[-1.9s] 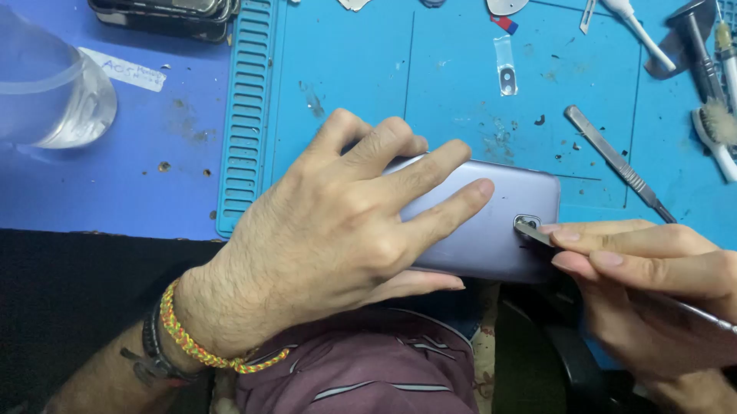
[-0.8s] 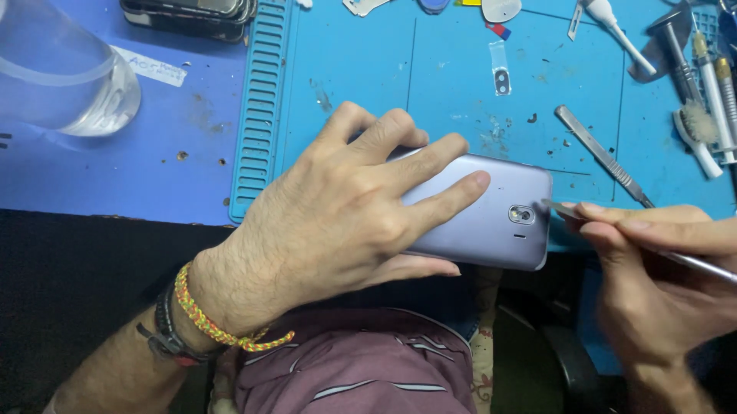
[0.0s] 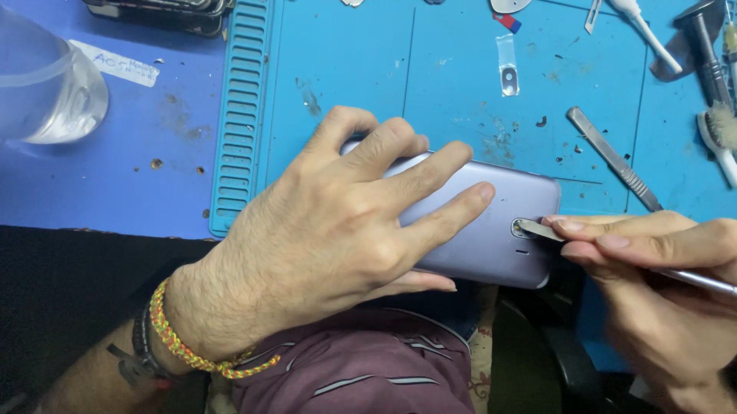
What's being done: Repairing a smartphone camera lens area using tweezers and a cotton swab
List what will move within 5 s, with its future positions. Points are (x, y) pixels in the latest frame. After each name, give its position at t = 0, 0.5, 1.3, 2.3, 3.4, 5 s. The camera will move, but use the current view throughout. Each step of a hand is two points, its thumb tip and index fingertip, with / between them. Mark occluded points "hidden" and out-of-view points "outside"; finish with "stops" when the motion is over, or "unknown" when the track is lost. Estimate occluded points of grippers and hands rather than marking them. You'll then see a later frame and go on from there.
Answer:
double-ended metal spudger: (651, 268) (664, 254) (652, 260) (657, 258) (736, 235) (701, 184)
left hand: (447, 290)/(480, 190) (457, 289)/(482, 190) (465, 291)/(481, 191) (461, 290)/(483, 189) (453, 286)/(481, 191) (450, 280)/(477, 182)
right hand: (568, 240)/(593, 256) (591, 232)/(639, 242) (568, 246)/(613, 251) (594, 245)/(639, 246) (726, 196)/(724, 180) (723, 227)/(736, 178)

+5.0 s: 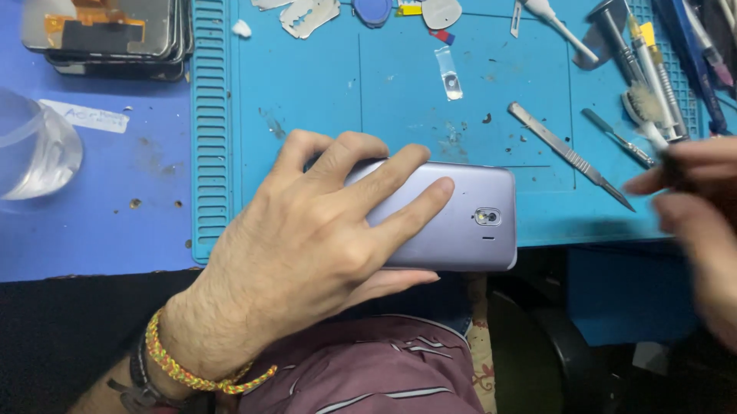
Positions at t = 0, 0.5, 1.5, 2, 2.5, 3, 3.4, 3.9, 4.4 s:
black curved tweezers: (679, 175) (540, 220) (546, 218) (551, 229) (611, 213) (548, 226) (577, 219) (576, 241) (595, 251)
left hand: (433, 275)/(440, 184) (436, 281)/(444, 185) (434, 281)/(436, 183) (433, 282)/(436, 187) (435, 284)/(437, 189) (435, 285)/(439, 188) (431, 287)/(439, 187) (476, 296)/(454, 178) (456, 301)/(424, 363)
right hand: (663, 193)/(664, 150) (528, 227)/(534, 211) (516, 223)/(512, 207) (525, 244)/(514, 219) (579, 207)/(574, 197) (526, 224)/(516, 211) (546, 224)/(541, 206) (540, 234)/(549, 224) (579, 258)/(577, 241)

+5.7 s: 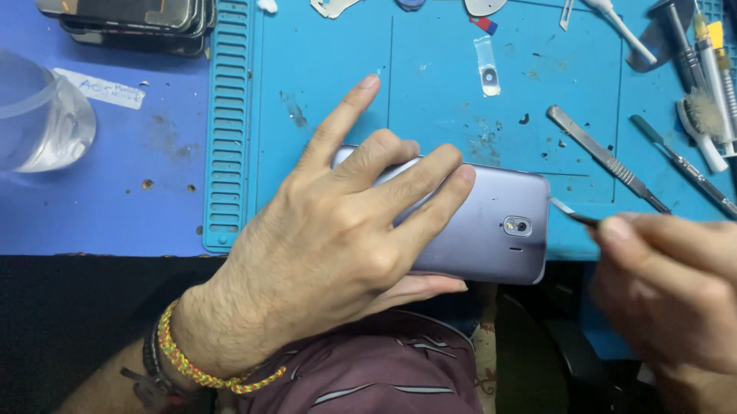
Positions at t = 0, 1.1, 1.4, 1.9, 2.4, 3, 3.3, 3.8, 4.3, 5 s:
black curved tweezers: (610, 230) (587, 238) (585, 233) (599, 231) (591, 233) (590, 236) (592, 236) (588, 235) (588, 233) (600, 242)
left hand: (472, 287)/(464, 172) (502, 280)/(474, 193) (469, 287)/(474, 185) (462, 295)/(470, 188) (465, 294)/(473, 190) (467, 298)/(472, 191) (470, 296)/(473, 191) (472, 296)/(474, 190) (468, 299)/(471, 193) (487, 325)/(476, 192)
right hand: (609, 254)/(598, 243) (570, 233)/(568, 216) (574, 231)/(565, 213) (584, 223)/(573, 207) (582, 226)/(566, 215) (583, 235)/(563, 219) (584, 230)/(566, 219) (570, 231)/(562, 216) (569, 239)/(547, 209) (578, 243)/(566, 219)

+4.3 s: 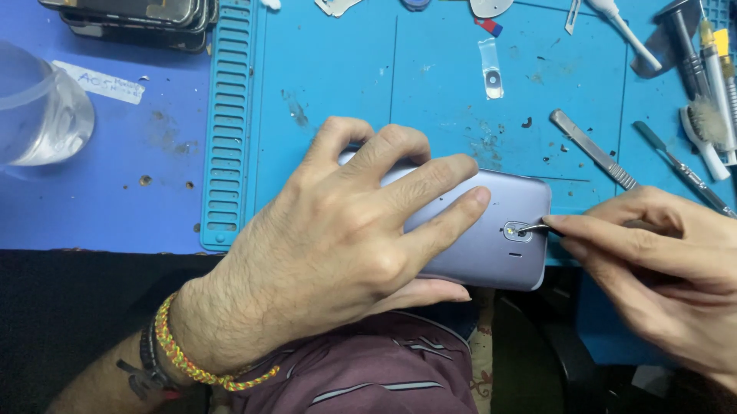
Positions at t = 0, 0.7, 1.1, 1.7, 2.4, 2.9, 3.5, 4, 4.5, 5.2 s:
lavender smartphone: (440, 220) (438, 222) (438, 222) (438, 222) (438, 222) (447, 224) (444, 167) (439, 230) (410, 149) (397, 144)
black curved tweezers: (590, 236) (603, 246) (578, 334) (587, 246) (660, 259) outside outside stops
small white cleaning brush: (702, 138) (702, 138) (702, 138) (702, 138) (702, 138) (702, 138) (702, 138) (702, 138) (698, 118) (682, 149)
left hand: (468, 299)/(474, 192) (487, 325)/(480, 191) (496, 337)/(481, 341) (505, 344)/(475, 361) (470, 409)/(419, 386) (481, 295)/(478, 164) (486, 227)/(447, 77) (438, 293)/(484, 276) (438, 108)/(431, 82) (433, 213)/(406, 83)
right hand: (571, 241)/(550, 211) (580, 245)/(568, 221) (564, 328)/(536, 292) (565, 237)/(562, 217) (623, 256)/(626, 221) (736, 183)/outside outside outside (702, 130)/(712, 90) (683, 161)/(722, 132)

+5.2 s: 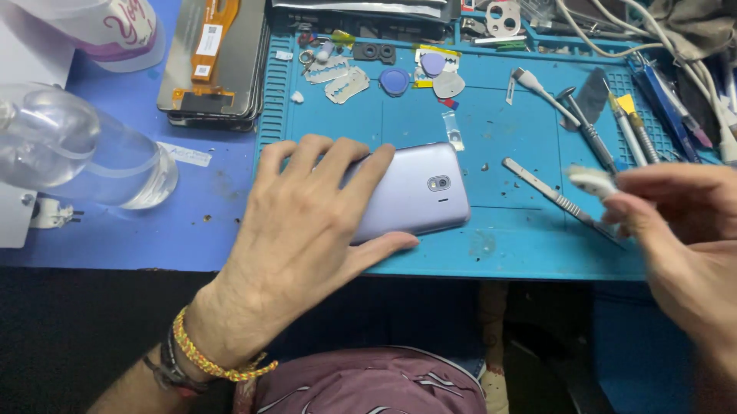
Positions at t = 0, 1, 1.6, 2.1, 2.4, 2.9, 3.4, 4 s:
small white cleaning brush: (608, 187) (495, 167) (459, 196) (501, 164) (461, 193) (536, 148) (562, 202) (543, 201)
left hand: (414, 243)/(385, 152) (411, 243)/(399, 138) (410, 244)/(400, 141) (411, 244)/(400, 137) (411, 245)/(396, 143) (413, 239)/(393, 142) (420, 246)/(393, 153) (419, 251)/(398, 158)
right hand: (607, 196)/(629, 174) (501, 163)/(498, 155) (466, 197)/(463, 188) (505, 156)/(504, 155) (476, 183)/(473, 180) (547, 147)/(542, 142) (575, 202)/(577, 193) (564, 205)/(558, 191)

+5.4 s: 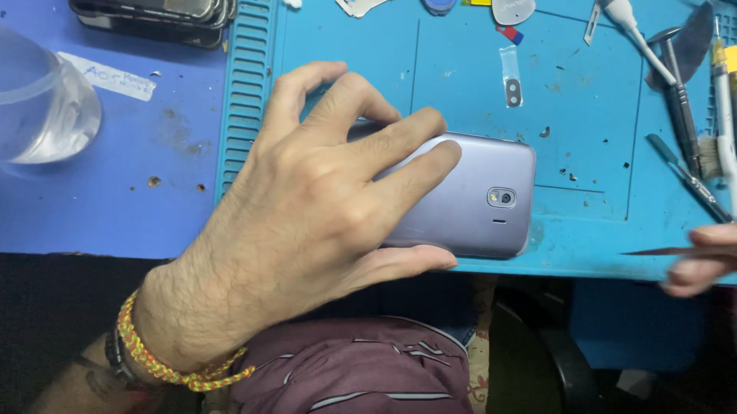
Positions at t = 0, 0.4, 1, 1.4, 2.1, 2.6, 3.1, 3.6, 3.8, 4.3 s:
lavender smartphone: (417, 191) (418, 185) (420, 182) (418, 184) (421, 183) (424, 181) (431, 179) stops
steel scalpel: (708, 251) (629, 263) (619, 269) (632, 263) (630, 230) (619, 265) (578, 302) (542, 290) (542, 286) (540, 281)
left hand: (477, 261)/(438, 151) (478, 260)/(438, 145) (471, 254)/(431, 149) (473, 242)/(432, 140) (476, 239)/(438, 140) (474, 243)/(439, 151) (466, 248)/(437, 164) (464, 246)/(438, 173) (468, 240)/(443, 169) (469, 236)/(446, 166)
right hand: (713, 247)/(669, 218) (624, 295)/(623, 252) (590, 266)/(615, 266) (590, 249)/(607, 257) (580, 218)/(593, 221) (595, 269)/(571, 237) (589, 324)/(548, 257) (582, 357)/(548, 274) (584, 358)/(547, 274) (595, 353)/(545, 276)

